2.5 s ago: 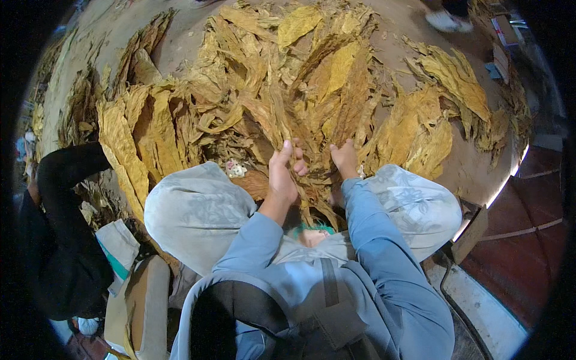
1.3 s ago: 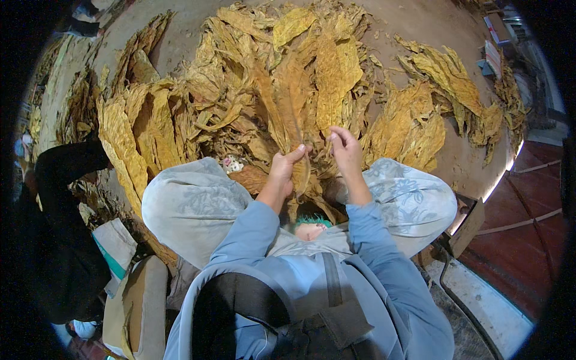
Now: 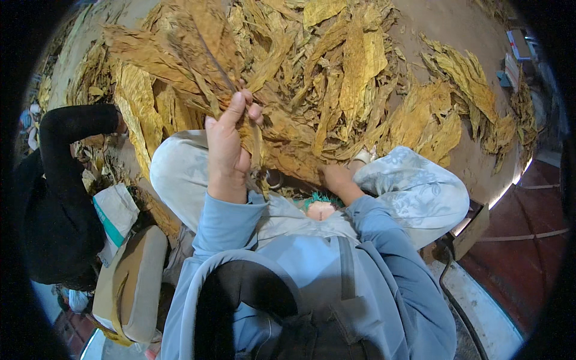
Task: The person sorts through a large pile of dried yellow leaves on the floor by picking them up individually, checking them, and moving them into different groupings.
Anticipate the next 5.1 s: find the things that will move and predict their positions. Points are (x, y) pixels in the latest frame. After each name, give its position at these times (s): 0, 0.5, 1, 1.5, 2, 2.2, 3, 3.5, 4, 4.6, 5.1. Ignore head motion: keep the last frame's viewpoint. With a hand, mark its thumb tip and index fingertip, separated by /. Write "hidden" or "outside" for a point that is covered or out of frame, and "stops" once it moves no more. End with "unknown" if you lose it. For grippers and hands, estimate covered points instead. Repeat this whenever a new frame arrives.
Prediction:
bunch of orange-brown dried leaves: (193, 63) (248, 59) (272, 69) (284, 81) (263, 70) (265, 72) (272, 77) (279, 82) (294, 62) (299, 52) (311, 78)
long golden dried leaf: (353, 67) (353, 67) (346, 49) (313, 48) (362, 47) (364, 54) (376, 67) (375, 92) (398, 96) (491, 142) (435, 127)
left hand: (240, 92)/(247, 93) (285, 103)/(290, 105) (307, 108)/(311, 113) (323, 115)/(321, 118) (314, 105)/(316, 104) (311, 106)/(313, 106) (317, 113)/(315, 113) (323, 119)/(317, 119) (344, 105)/(338, 101) (331, 91)/(321, 87) (317, 90)/(316, 96)
right hand: (325, 177)/(323, 170) (309, 88)/(322, 88) (346, 117)/(349, 104) (338, 136)/(338, 121) (357, 116)/(361, 109) (350, 120)/(361, 114) (384, 118)/(393, 104) (367, 130)/(367, 133) (444, 168)/(429, 161) (514, 256)/(518, 233) (419, 179)/(426, 174)

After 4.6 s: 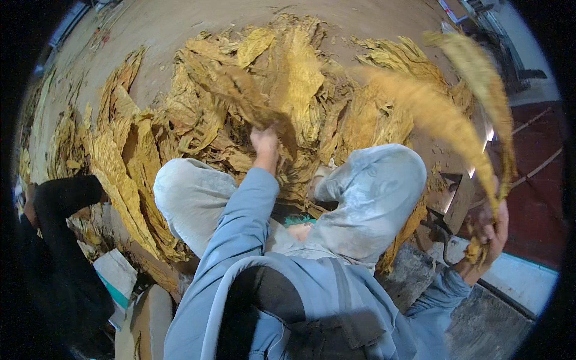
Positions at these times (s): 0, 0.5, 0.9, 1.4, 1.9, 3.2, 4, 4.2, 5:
bunch of orange-brown dried leaves: (239, 94) (254, 116) (249, 114) (235, 102) (214, 104) (247, 113) (265, 101) (268, 103) (284, 108)
long golden dried leaf: (434, 112) (387, 121) (378, 117) (378, 117) (378, 117) (378, 117) (378, 117) (378, 117) hidden
slender orange-yellow dried leaf: hidden hidden hidden hidden (304, 115) (251, 101) (279, 88) (298, 88) (337, 102)
left hand: (275, 122)/(266, 120) (262, 125)/(263, 130) (260, 127)/(260, 132) (244, 113)/(247, 119) (243, 118)/(250, 117) (284, 148)/(291, 143) (303, 166)/(300, 148) (300, 163)/(297, 152) (305, 164)/(301, 159)
right hand: (496, 205)/(493, 183) (386, 174)/(391, 167) (382, 172)/(389, 168) (423, 136)/(428, 120) (307, 147)/(304, 147) (285, 170)/(285, 149) (291, 101)/(296, 96) (304, 102)/(304, 102) (366, 86)/(367, 85)

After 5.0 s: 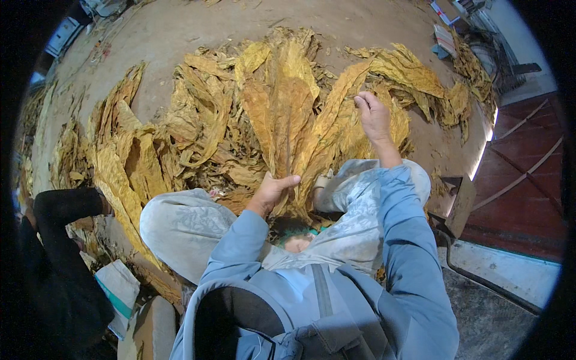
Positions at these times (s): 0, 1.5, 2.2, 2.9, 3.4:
bunch of orange-brown dried leaves: (279, 121) (233, 126) (215, 133) (219, 134) (231, 126)
slender orange-yellow dried leaf: (331, 112) (380, 117) stops
narrow twisted dried leaf: hidden hidden (288, 139) (313, 111) (390, 106)
left hand: (301, 175)/(298, 170) (270, 154)/(269, 151) (251, 153)/(250, 156) (253, 153)/(252, 153) (263, 148)/(264, 150)
right hand: (360, 95)/(360, 94) (384, 132)/(389, 124) (293, 114)/(294, 115) (330, 86)/(329, 86) (433, 81)/(433, 75)

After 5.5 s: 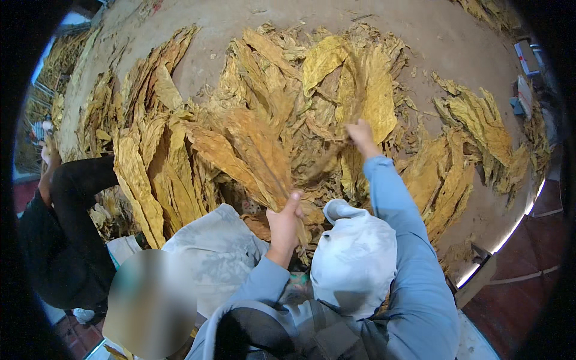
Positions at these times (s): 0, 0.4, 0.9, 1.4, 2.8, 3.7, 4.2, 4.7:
bunch of orange-brown dried leaves: (248, 155) (257, 153) (252, 149) (252, 166) (257, 177) (284, 179) (291, 185) (297, 188)
narrow dark brown dried leaf: (347, 126) (375, 155) (269, 159) (247, 162) hidden hidden hidden hidden
pale wrinkled dried leaf: hidden hidden hidden hidden (376, 159) (289, 173) (300, 180) (309, 182)
left hand: (297, 193)/(295, 191) (306, 196)/(307, 194) (308, 209)/(315, 193) (291, 199)/(296, 188) (301, 212)/(301, 204) (308, 211)/(317, 207) (313, 219)/(325, 212) (318, 218)/(334, 214)
right hand: (342, 125)/(349, 126) (407, 129)/(407, 136) (306, 199)/(306, 180) (336, 159)/(331, 154) (384, 168)/(387, 151) (323, 230)/(328, 211) (335, 225)/(338, 207) (310, 251)/(339, 216)

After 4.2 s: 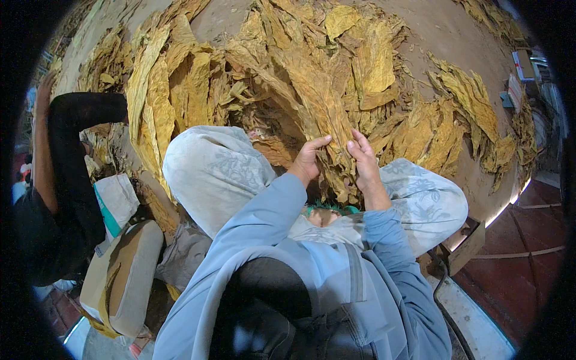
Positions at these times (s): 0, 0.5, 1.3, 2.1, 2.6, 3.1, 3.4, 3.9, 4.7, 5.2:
bunch of orange-brown dried leaves: (311, 103) (321, 99) (510, 270) (417, 246) hidden hidden hidden hidden hidden hidden
pale wrinkled dried leaf: (320, 99) (332, 94) hidden hidden hidden hidden hidden hidden hidden hidden
broad curled tan dried leaf: hidden hidden hidden hidden hidden (340, 55) (399, 14) (368, 80) (271, 103) (288, 109)
narrow pale yellow dried leaf: hidden hidden hidden hidden hidden hidden (332, 49) (332, 49) (325, 74) hidden
left hand: (329, 136)/(339, 134) (336, 129)/(350, 131) (365, 136)/(364, 125) (330, 145)/(326, 133) (334, 137)/(332, 130) (322, 123)/(320, 115) (322, 126)/(319, 116) (341, 128)/(323, 110) (291, 114)/(303, 114) (314, 119)/(323, 117)
right hand: (349, 142)/(351, 131) (326, 162)/(355, 129) (497, 277)/(507, 269) (409, 258)/(418, 254) (364, 90)/(368, 88) (341, 65)/(343, 60) (394, 34)/(400, 44) (357, 109)/(357, 103) (324, 101)/(327, 96) (358, 92)/(376, 83)

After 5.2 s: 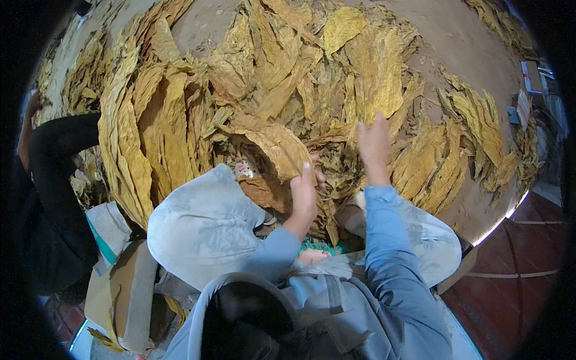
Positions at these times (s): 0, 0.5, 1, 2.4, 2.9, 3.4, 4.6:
broad curled tan dried leaf: (277, 148) (277, 149) (276, 150) (279, 115) (283, 102) (285, 101) (265, 117)
ragged greenish-yellow dried leaves: (331, 99) (331, 99) (383, 105) hidden hidden hidden hidden
slender pale dried leaf: hidden hidden hidden (346, 85) (401, 101) (403, 118) hidden
broad orange dried leaf: hidden hidden hidden hidden (346, 97) (350, 89) (342, 81)
left hand: (307, 163)/(317, 158) (307, 162)/(318, 159) (306, 163)/(320, 159) (321, 149)/(313, 152) (314, 137)/(305, 145) (325, 138)/(308, 140) (303, 137)/(292, 134)
right hand: (360, 123)/(381, 112) (324, 121)/(346, 103) (395, 119)/(398, 107) (338, 135)/(353, 129) (386, 141)/(399, 135) (360, 142)/(371, 133) (386, 146)/(387, 138)

